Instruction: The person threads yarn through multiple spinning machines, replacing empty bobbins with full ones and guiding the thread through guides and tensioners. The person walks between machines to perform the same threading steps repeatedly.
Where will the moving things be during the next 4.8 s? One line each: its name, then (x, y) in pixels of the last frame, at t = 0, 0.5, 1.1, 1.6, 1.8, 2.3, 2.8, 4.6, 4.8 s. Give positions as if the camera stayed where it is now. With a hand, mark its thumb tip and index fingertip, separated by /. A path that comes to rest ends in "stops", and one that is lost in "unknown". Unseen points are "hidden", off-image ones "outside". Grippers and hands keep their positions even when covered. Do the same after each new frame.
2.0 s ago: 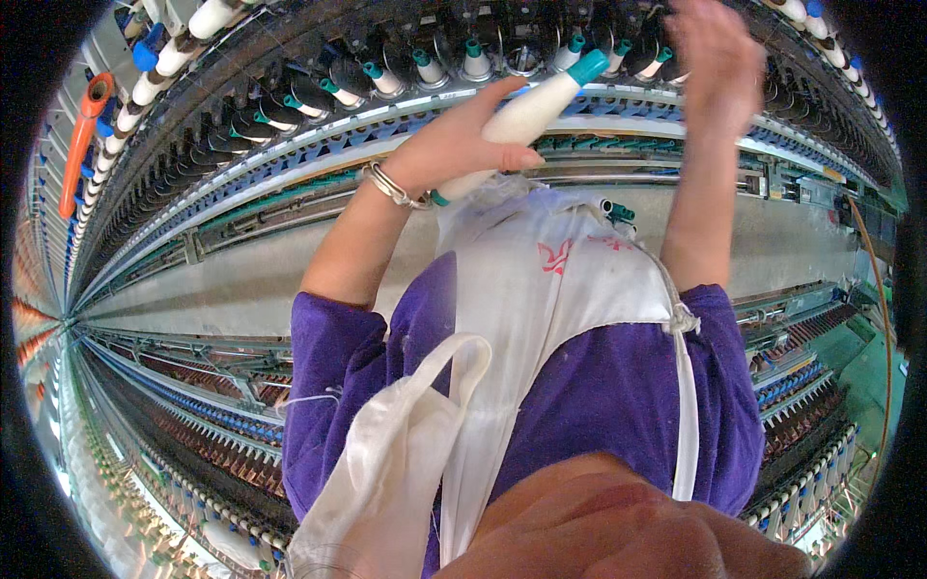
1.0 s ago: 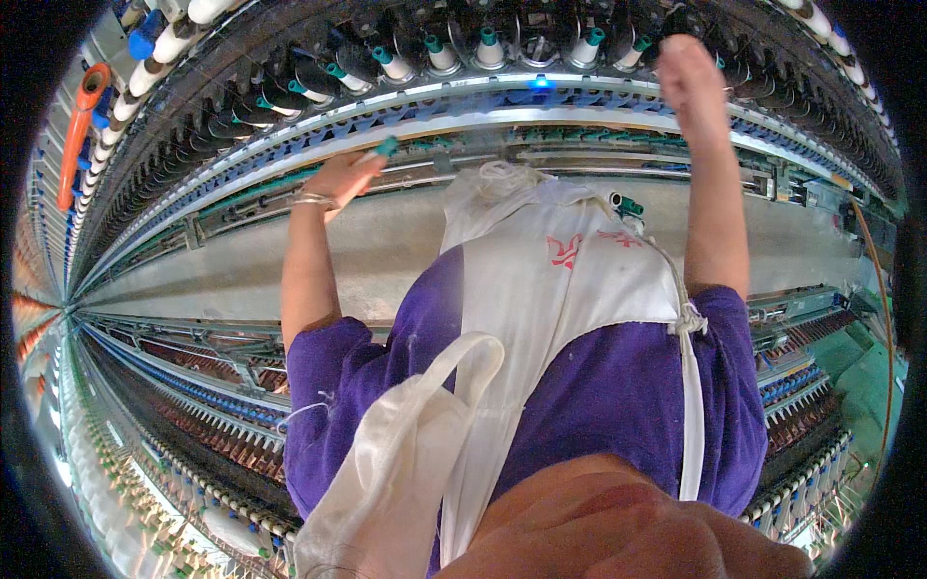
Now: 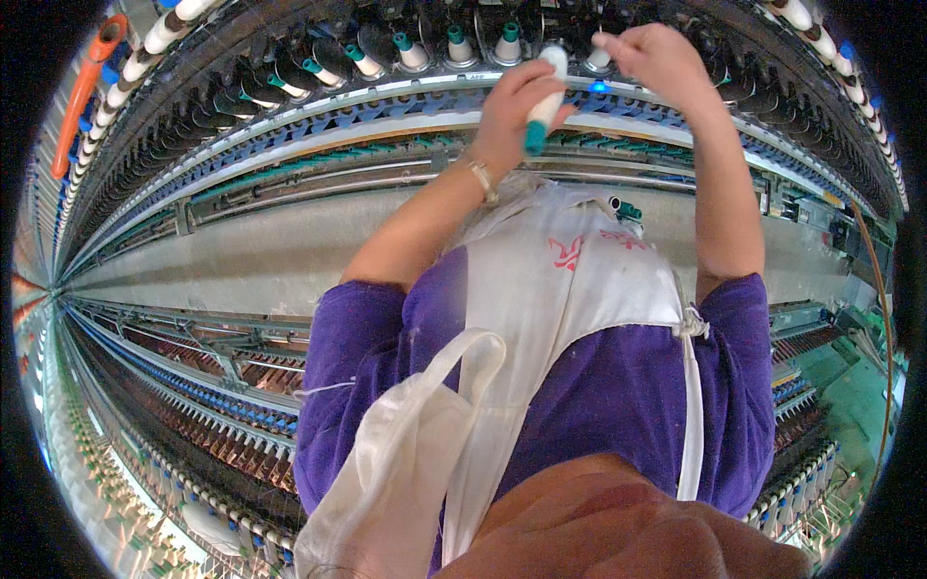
white yarn bobbin on teal tube: (546, 98) (571, 19) (570, 40) (570, 40) (570, 40) (570, 40) hidden hidden hidden
left hand: (566, 110)/(556, 82) (594, 11)/outside (541, 124)/(539, 102) (478, 166)/(477, 158) (435, 170)/(438, 159) (433, 234)/(424, 228) (461, 331)/(455, 330) (294, 556)/(287, 562) (287, 568)/(285, 570)
right hand: (594, 47)/(626, 65) outside/(597, 1) outside (626, 60)/(624, 69) (603, 98)/(600, 94) unknown

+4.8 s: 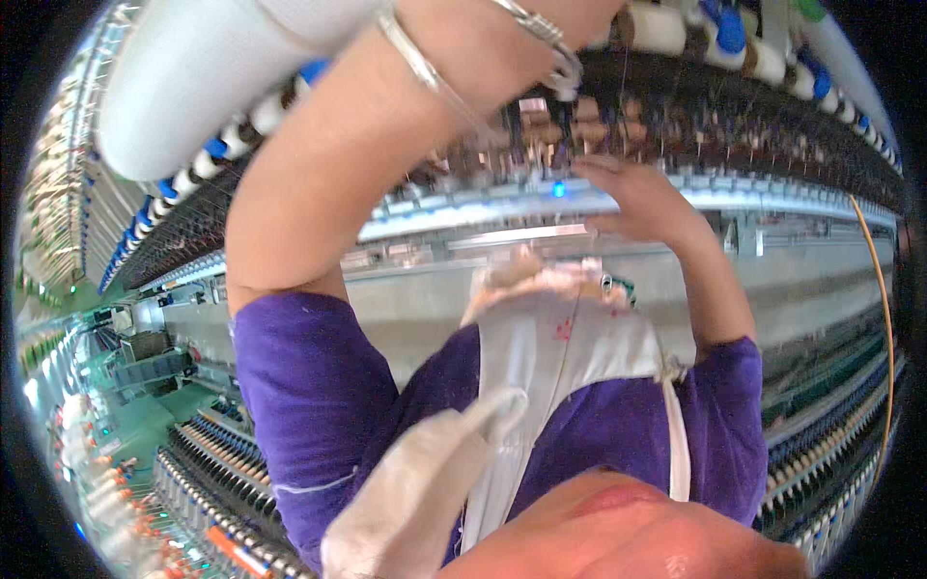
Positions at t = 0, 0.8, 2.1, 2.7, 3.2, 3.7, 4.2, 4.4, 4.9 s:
white yarn bobbin on maroon tube: hidden hidden hidden hidden (683, 253) (621, 227) (674, 280) (694, 303) (680, 359)
full white roving bobbin on green tube: (217, 69) (134, 157) stops
left hand: outside (235, 71)/(213, 39) (566, 194)/(558, 165) (587, 195)/(583, 163) (623, 216)/(626, 198) (634, 255)/(626, 218) (592, 235)/(595, 211) (658, 277)/(664, 260) (495, 234)/(498, 253)
right hand: (596, 214)/(583, 169) outside (651, 49)/(631, 27) (634, 296)/(640, 293) (746, 253)/(733, 245) (643, 219)/(642, 215) (775, 119)/(754, 118) (613, 161)/(624, 157) (667, 258)/(641, 259)

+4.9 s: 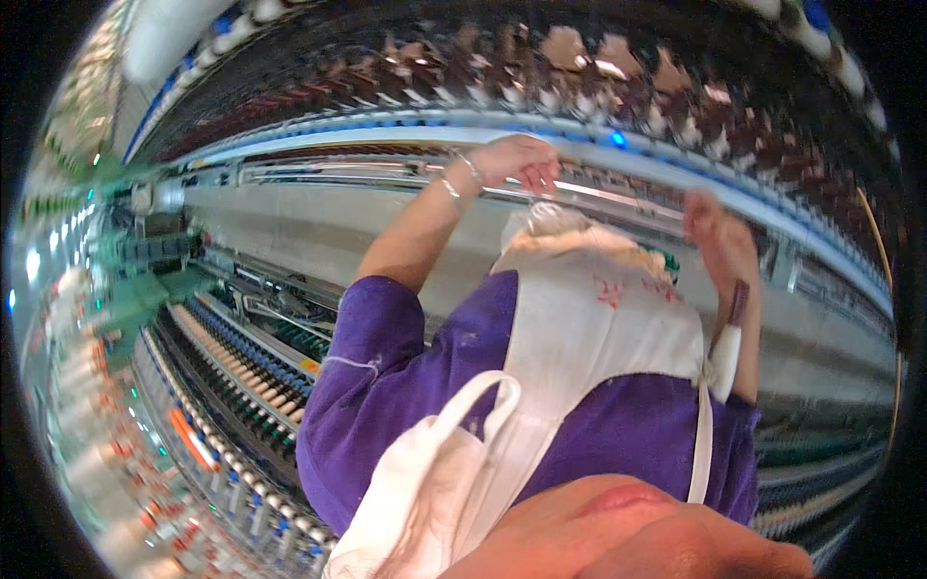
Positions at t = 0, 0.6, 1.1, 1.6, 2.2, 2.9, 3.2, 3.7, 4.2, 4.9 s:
white yarn bobbin on maroon tube: (727, 345) (727, 345) (727, 345) (727, 345) (727, 345) (727, 345) (727, 345) (727, 345) (727, 345) (690, 313)
left hand: (550, 153)/(548, 174) (578, 145)/(580, 149) (558, 136)/(553, 134) (574, 117)/(571, 121) (636, 101)/(634, 107) (634, 144)/(626, 113) (645, 134)/(648, 134) (651, 155)/(666, 175) (618, 172)/(649, 180) (691, 233)/(714, 277)
right hand: (720, 222)/(693, 217) (611, 135)/(606, 134) (617, 130)/(619, 123) (641, 137)/(640, 125) (654, 165)/(639, 164) (643, 115)/(621, 119) (692, 53)/(679, 51) (670, 74)/(652, 75) unknown

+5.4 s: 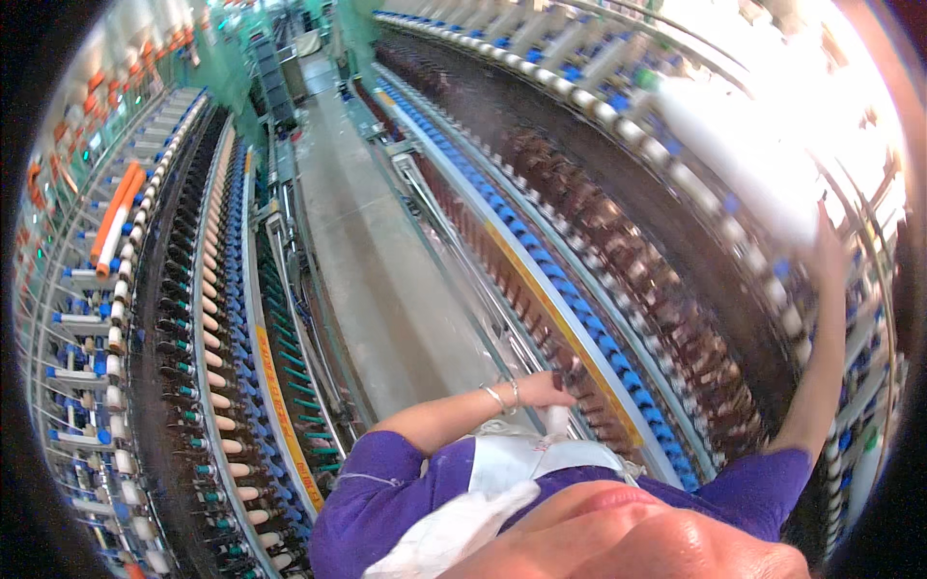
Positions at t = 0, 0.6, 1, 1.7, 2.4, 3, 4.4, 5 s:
full white roving bobbin on green tube: (736, 156) (593, 52) (454, 7) (439, 8) stops
nearly empty green roving tube: hidden hidden hidden hidden hidden outside (373, 58) (362, 56)
left hand: (573, 402)/(561, 402) (443, 290)/(443, 287) (407, 206)/(408, 208) (394, 78)/(399, 79) outside outside (364, 31)/(368, 34) (366, 30)/(371, 34)
right hand: (800, 241)/(819, 198) (659, 143)/(688, 115) (488, 20)/(499, 11) (457, 14)/outside outside (385, 28)/(397, 24) (378, 103)/(392, 98) (362, 101)/(371, 97)

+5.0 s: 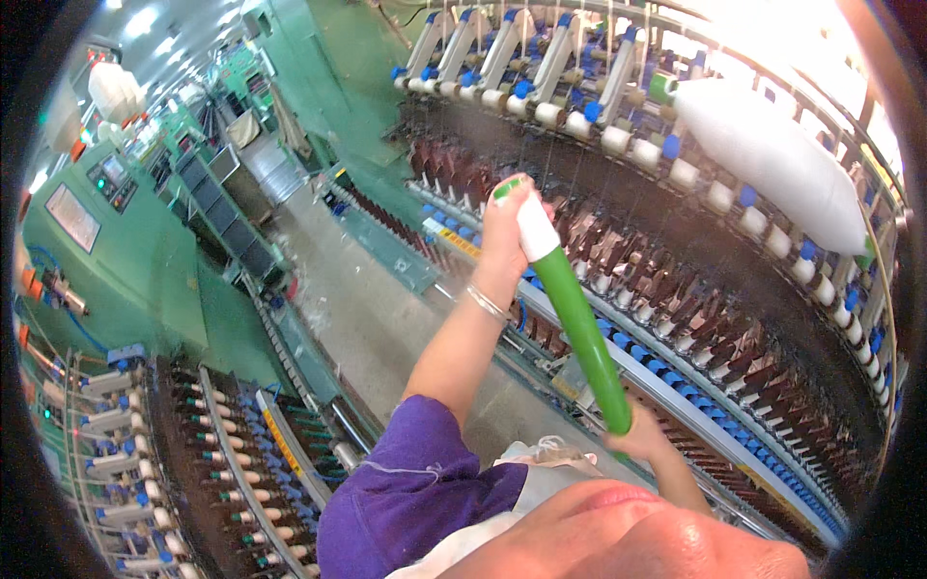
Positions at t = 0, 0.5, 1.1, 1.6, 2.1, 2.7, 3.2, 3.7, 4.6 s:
full white roving bobbin on green tube: (771, 162) (771, 162) (771, 162) (771, 162) (785, 166) outside hidden hidden hidden
nearly empty green roving tube: (569, 307) (693, 273) (897, 331) hidden hidden hidden hidden hidden hidden
left hand: (516, 178)/(518, 181) (722, 130)/(699, 103) unknown
right hand: (616, 439)/(621, 412) (641, 437)/(658, 411) unknown

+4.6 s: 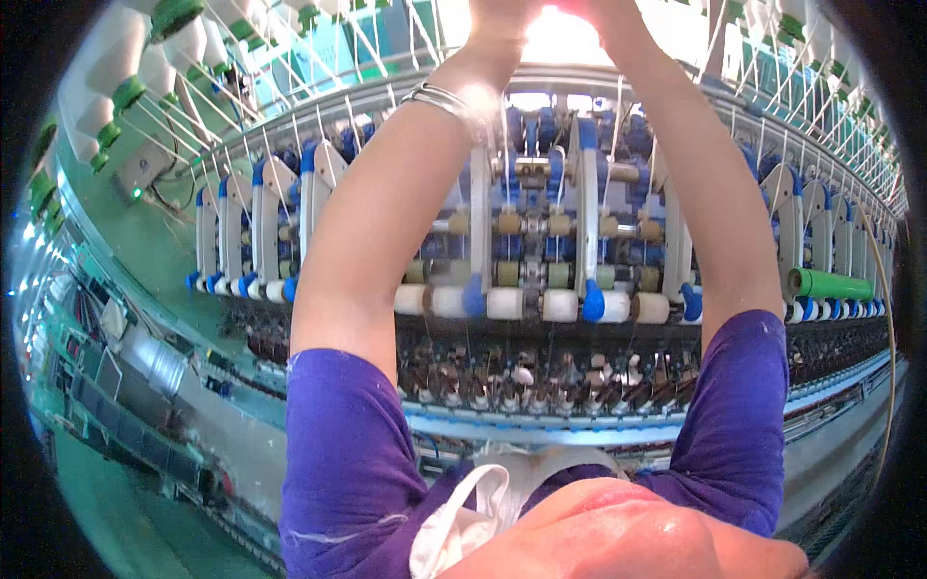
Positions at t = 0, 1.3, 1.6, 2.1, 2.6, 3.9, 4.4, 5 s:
white roving strand: hidden (549, 203) (561, 173) (552, 202) (542, 231) hidden hidden hidden
left hand: outside/(532, 2) (546, 178)/(553, 189) (568, 207)/(550, 208) (527, 223)/(529, 221) (547, 300)/(538, 291) (798, 495)/(794, 493) (860, 444)/(856, 448) unknown
right hand: outside (554, 140)/(559, 149) (549, 143)/(566, 149) (560, 161)/(565, 157) (583, 182)/(596, 172) outside (817, 538)/(815, 542) unknown

